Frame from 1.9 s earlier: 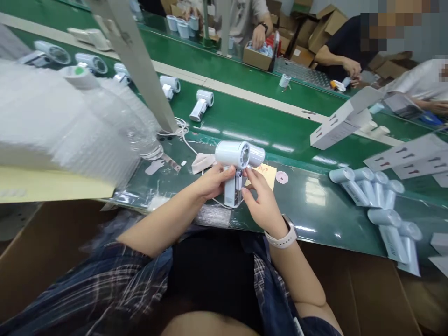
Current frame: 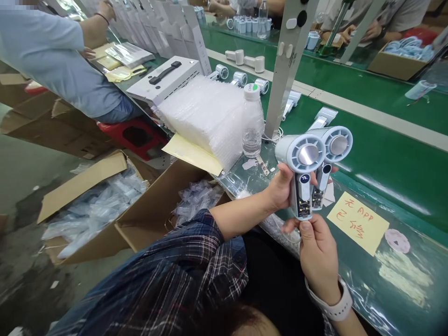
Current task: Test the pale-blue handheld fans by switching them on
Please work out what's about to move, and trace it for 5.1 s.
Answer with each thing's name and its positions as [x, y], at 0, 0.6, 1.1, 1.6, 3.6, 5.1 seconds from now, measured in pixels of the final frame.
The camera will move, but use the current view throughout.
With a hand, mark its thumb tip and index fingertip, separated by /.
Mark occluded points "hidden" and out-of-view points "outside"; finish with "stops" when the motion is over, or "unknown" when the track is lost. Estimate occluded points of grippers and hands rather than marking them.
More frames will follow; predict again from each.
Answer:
pale-blue handheld fan: [302, 172] [289, 178] [276, 174] hidden [289, 193] hidden
pale-blue handheld fan: [329, 161] [319, 167] [306, 170] hidden [316, 198] [365, 225]
white charging cable: [288, 230] [293, 239] [291, 240] [301, 184] stops
left hand: [277, 158]/[305, 184] [262, 171]/[298, 192] [252, 169]/[292, 184] unknown
right hand: [303, 218]/[296, 230] [304, 214]/[297, 235] [302, 218]/[298, 232] [324, 180]/[320, 181] [320, 180]/[314, 187] [323, 236]/[316, 216]

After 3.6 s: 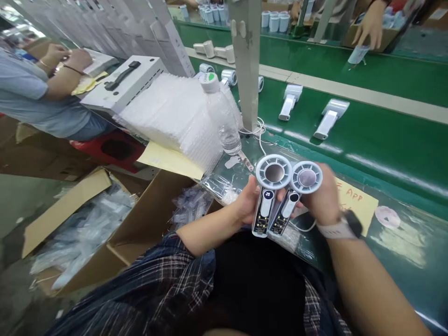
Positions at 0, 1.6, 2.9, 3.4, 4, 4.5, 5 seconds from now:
pale-blue handheld fan: [270, 189] hidden [314, 196] [309, 194] [310, 196] [321, 201] [339, 209]
pale-blue handheld fan: [298, 191] [350, 213] [359, 224] [351, 217] [356, 219] [366, 225] [392, 233]
right hand: [303, 170]/[299, 178] [309, 231]/[303, 209] [335, 241]/[331, 223] [337, 229]/[326, 217] [347, 230]/[334, 220] [367, 231]/[340, 212] [399, 242]/[366, 228]

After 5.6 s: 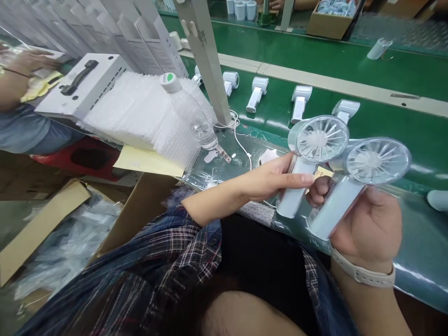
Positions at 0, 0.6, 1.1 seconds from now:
pale-blue handheld fan: [358, 180] [363, 170] [355, 173]
left hand: [321, 179]/[325, 170] [311, 157]/[317, 149] [299, 156]/[303, 155]
right hand: [367, 176]/[336, 178] [371, 172]/[348, 165] [374, 174]/[351, 157]

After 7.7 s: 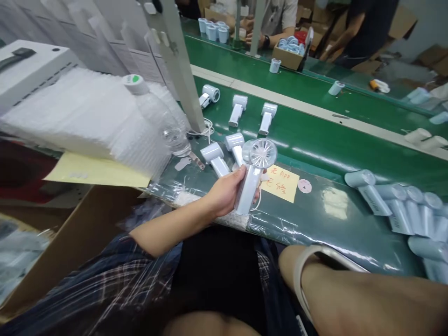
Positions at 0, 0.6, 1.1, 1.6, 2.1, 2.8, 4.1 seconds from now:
pale-blue handheld fan: [254, 172] [245, 178] [239, 183] [237, 173] [257, 177] [252, 173] [246, 184]

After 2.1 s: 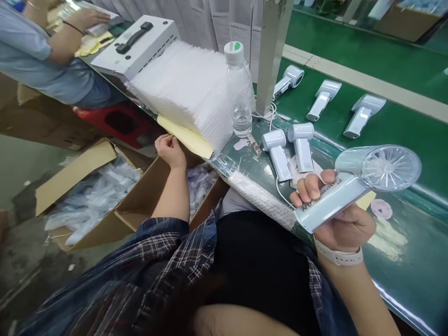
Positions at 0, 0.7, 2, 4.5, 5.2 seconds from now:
pale-blue handheld fan: [357, 185] [345, 177] [318, 185] [364, 194] [304, 165]
clear bubble-wrap bag: hidden hidden hidden [228, 120] [256, 152]
left hand: [174, 140]/[175, 137] [172, 121]/[177, 124] [301, 200]/[299, 202] [234, 122]/[225, 122] [281, 160]/[293, 151]
right hand: [334, 210]/[330, 184] [327, 204]/[322, 183] [317, 192]/[308, 184] [345, 200]/[344, 198] [295, 185]/[311, 169]

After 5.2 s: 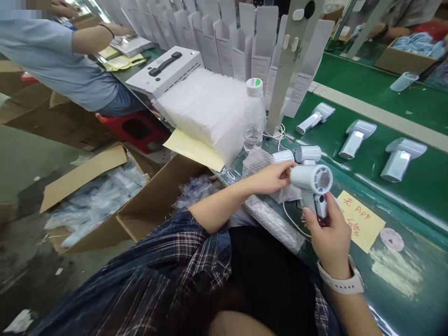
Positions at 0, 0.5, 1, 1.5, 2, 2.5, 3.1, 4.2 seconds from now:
pale-blue handheld fan: [312, 188] [351, 211] [339, 205] [301, 195] [319, 189] [327, 201] [345, 207] hidden
pale-blue handheld fan: [356, 138] [356, 138] [356, 138] [356, 138] [356, 138] [356, 138] [356, 138] [385, 149]
pale-blue handheld fan: [402, 159] [402, 159] [402, 159] [402, 159] [402, 159] [402, 159] [402, 159] [420, 160]
clear bubble-wrap bag: [265, 170] [277, 175] [268, 164] [256, 162] [280, 148] [317, 142] [353, 160] hidden
left hand: [289, 180]/[301, 172] [298, 206]/[298, 205] [302, 187]/[297, 189] [295, 168]/[309, 160] [317, 197]/[336, 197] [324, 199]/[349, 200] [317, 196]/[339, 188] [280, 197]/[285, 188]
right hand: [303, 207]/[319, 192] [333, 230]/[343, 220] [326, 226]/[329, 212] [301, 214]/[310, 201] [307, 208]/[311, 206] [319, 208]/[321, 218] [357, 215]/[333, 214] [366, 153]/[369, 164]

